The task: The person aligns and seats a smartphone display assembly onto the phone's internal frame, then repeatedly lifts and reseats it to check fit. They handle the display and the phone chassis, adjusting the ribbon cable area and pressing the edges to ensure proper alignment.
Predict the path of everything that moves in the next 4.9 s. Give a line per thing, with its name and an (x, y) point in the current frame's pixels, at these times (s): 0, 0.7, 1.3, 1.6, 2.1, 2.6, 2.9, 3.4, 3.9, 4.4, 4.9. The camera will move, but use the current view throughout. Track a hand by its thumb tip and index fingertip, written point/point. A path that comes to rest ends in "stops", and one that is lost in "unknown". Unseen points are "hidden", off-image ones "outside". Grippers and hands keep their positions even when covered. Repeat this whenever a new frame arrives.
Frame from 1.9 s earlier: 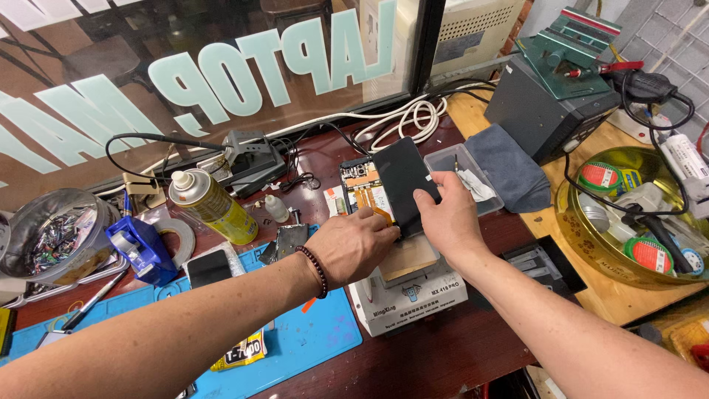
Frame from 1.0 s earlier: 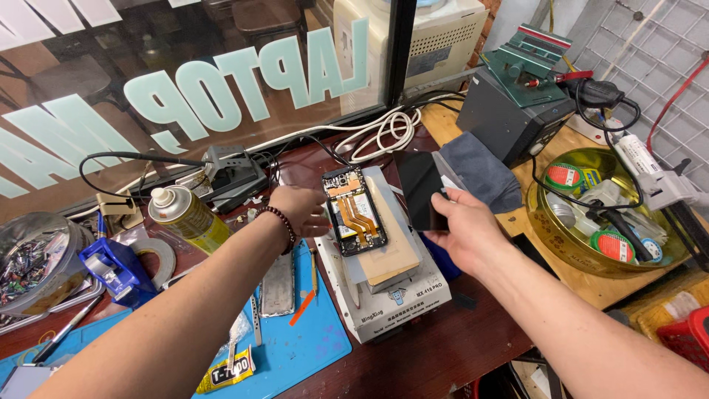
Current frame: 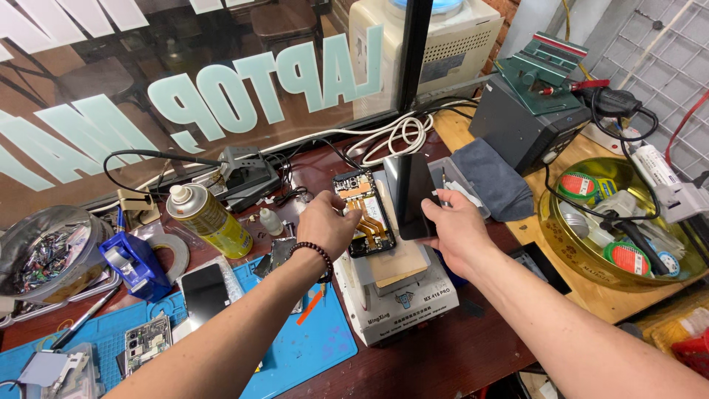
smartphone display panel, black front and silver back: (412, 196) (416, 200) (400, 194) (396, 197) (397, 197) (399, 199) stops
left hand: (361, 212)/(339, 206) (391, 208)/(338, 174) (373, 234)/(372, 232) (382, 254)/(378, 237) (384, 256)/(387, 243) (382, 260)/(386, 245) (380, 260)/(381, 251) (376, 261)/(380, 252) (374, 261)/(377, 254) (378, 258)/(378, 252) (381, 259)/(382, 252)
right hand: (424, 200)/(425, 194) (422, 205)/(434, 195) (412, 202)/(420, 189) (410, 202)/(417, 190) stops

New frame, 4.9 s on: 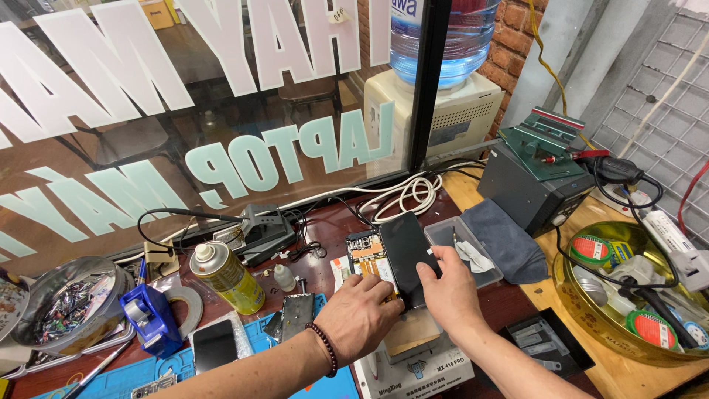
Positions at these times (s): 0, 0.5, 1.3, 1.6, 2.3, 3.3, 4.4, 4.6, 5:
smartphone display panel, black front and silver back: (409, 262) (410, 261) (416, 254) (417, 254) (414, 255) (410, 258) (449, 238) (438, 245) (430, 256)
open phone chassis with orange ribbon cables: (372, 272) (372, 272) (367, 274) (368, 276) (371, 276) (371, 272) (378, 286) stops
left hand: (393, 320)/(394, 312) (396, 319)/(398, 311) (400, 315)/(404, 308) (400, 314)/(405, 298) (396, 313)/(394, 286) (385, 321)/(394, 310) (434, 312)/(420, 256) (431, 285)/(393, 238) (406, 284)/(404, 274)
right hand: (420, 265)/(432, 250) (421, 267)/(433, 252) (427, 261)/(435, 249) (427, 261)/(434, 249) (425, 261)/(431, 251) (422, 264)/(432, 251) (443, 217)/(422, 205) (426, 231)/(414, 221) (420, 246)/(412, 236)

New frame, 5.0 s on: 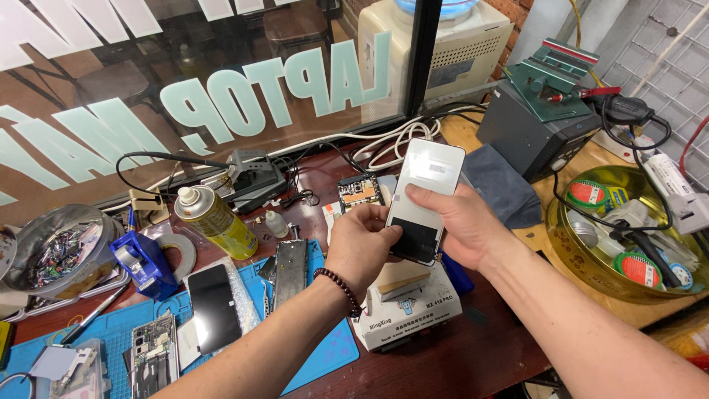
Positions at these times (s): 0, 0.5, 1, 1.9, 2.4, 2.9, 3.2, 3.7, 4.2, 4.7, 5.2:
smartphone display panel, black front and silver back: (424, 201) (380, 176) (368, 166) (365, 176) (424, 186) (434, 189) (417, 211) (405, 182) (370, 168) (372, 173) (376, 177)
open phone chassis with orange ribbon cables: (364, 212) (364, 212) (364, 212) (364, 212) (364, 212) (376, 216) (372, 217) (342, 189) (347, 185) (337, 179) (342, 181)
left hand: (400, 228)/(398, 219) (376, 203)/(372, 198) (378, 195)/(380, 183) (373, 200)/(378, 189) (412, 203)/(422, 194) (386, 213)/(342, 190) (383, 211)/(336, 188) (308, 182)/(335, 182) (330, 182)/(367, 161) (339, 180)/(371, 149) (341, 180)/(371, 154)
right hand: (414, 189)/(407, 181) (419, 189)/(413, 188) (416, 196)/(413, 194) (408, 195)/(414, 185) (462, 155)/(399, 168) (454, 167)/(422, 179) (432, 186)/(403, 203) (404, 175)/(393, 167) (352, 183)/(376, 134) (353, 182)/(385, 134) (355, 188)/(386, 140)

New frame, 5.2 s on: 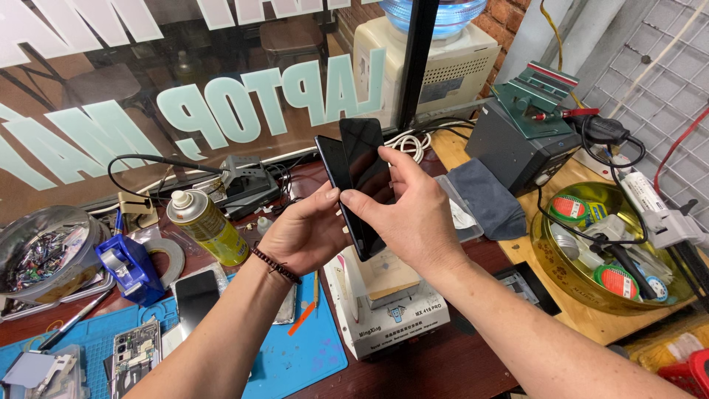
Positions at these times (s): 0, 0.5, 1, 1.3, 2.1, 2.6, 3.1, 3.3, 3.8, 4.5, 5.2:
smartphone display panel, black front and silver back: (369, 186) (369, 189) (358, 190) (373, 173) (368, 182) (375, 188) (392, 191) (395, 193) (374, 204) (373, 207) (375, 210)
open phone chassis with orange ribbon cables: (339, 186) (344, 191) (341, 195) (340, 197) (336, 193) (348, 188) (368, 203) (372, 204) (365, 205) (368, 208) (375, 210)
left hand: (334, 188)/(364, 163) (339, 193)/(364, 164) (328, 190)/(364, 163) (313, 196)/(347, 168) (317, 202)/(364, 160) (343, 193)/(369, 164) (384, 188)/(373, 190) (390, 190)/(379, 194) (369, 199)/(369, 186) (354, 201)/(363, 196) (361, 202)/(370, 198)
right hand: (348, 196)/(379, 150) (349, 202)/(381, 153) (344, 209)/(376, 159) (353, 188)/(380, 147) (344, 201)/(379, 156) (354, 203)/(388, 159) (395, 191)/(387, 180) (399, 194)/(385, 187) (379, 202)/(360, 189) (390, 204)/(394, 178) (396, 196)/(388, 189)

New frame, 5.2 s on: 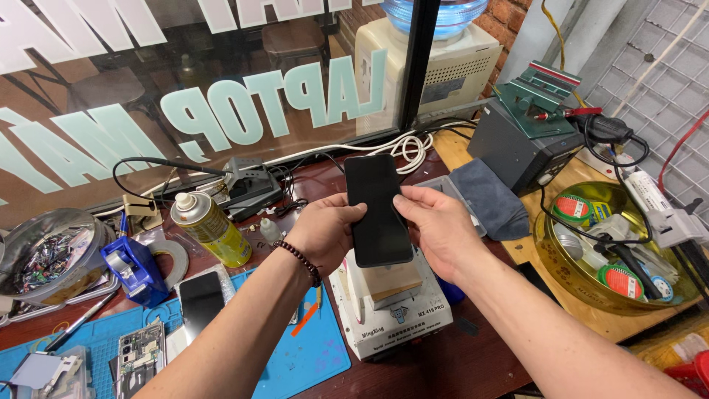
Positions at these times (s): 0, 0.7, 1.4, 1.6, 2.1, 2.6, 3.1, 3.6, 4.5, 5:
smartphone display panel, black front and silver back: (378, 211) (363, 188) hidden hidden hidden hidden hidden hidden hidden hidden
open phone chassis with orange ribbon cables: (377, 211) (360, 194) (349, 218) (348, 226) (344, 236) stops
left hand: (363, 203)/(372, 198) (339, 177)/(363, 184) (341, 205)/(342, 200) (342, 217)/(337, 210) (337, 229)/(330, 223) (339, 231)/(331, 226) (339, 231)/(332, 227) (338, 230)/(332, 226) (338, 233)/(331, 228) (335, 226)/(330, 220)
right hand: (398, 197)/(391, 189) (386, 212)/(369, 218) (396, 227)/(387, 226) (397, 238)/(393, 227) (397, 254)/(390, 244) (389, 263)/(392, 263) (394, 258)/(390, 244) (402, 254)/(387, 244) (391, 263)/(390, 261) (391, 238)/(384, 236)

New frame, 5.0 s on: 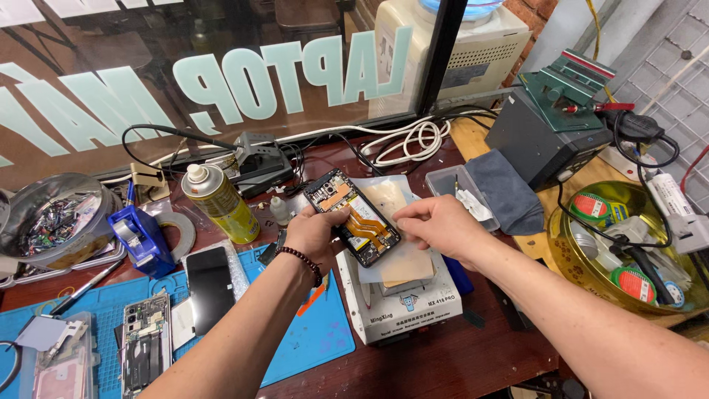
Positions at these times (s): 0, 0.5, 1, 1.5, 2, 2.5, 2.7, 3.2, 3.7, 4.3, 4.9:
open phone chassis with orange ribbon cables: (351, 218) (355, 201) (351, 196) (354, 191) (353, 190) (351, 190) (341, 200) (339, 213) stops
left hand: (346, 209)/(341, 203) (348, 186)/(345, 179) (348, 169)/(368, 173) (346, 157)/(371, 164) (344, 156)/(369, 166) (344, 160)/(366, 166) (335, 170)/(357, 178) (351, 198)/(354, 194) stops
right hand: (402, 225)/(395, 223) (398, 226)/(391, 217) (393, 220)/(385, 214) (394, 222)/(387, 216) (396, 217)/(388, 210) (393, 218)/(388, 208) (393, 225)/(390, 215) (393, 246)/(386, 237) (396, 247)/(385, 237) (392, 252)/(387, 246) (393, 249)/(384, 234)

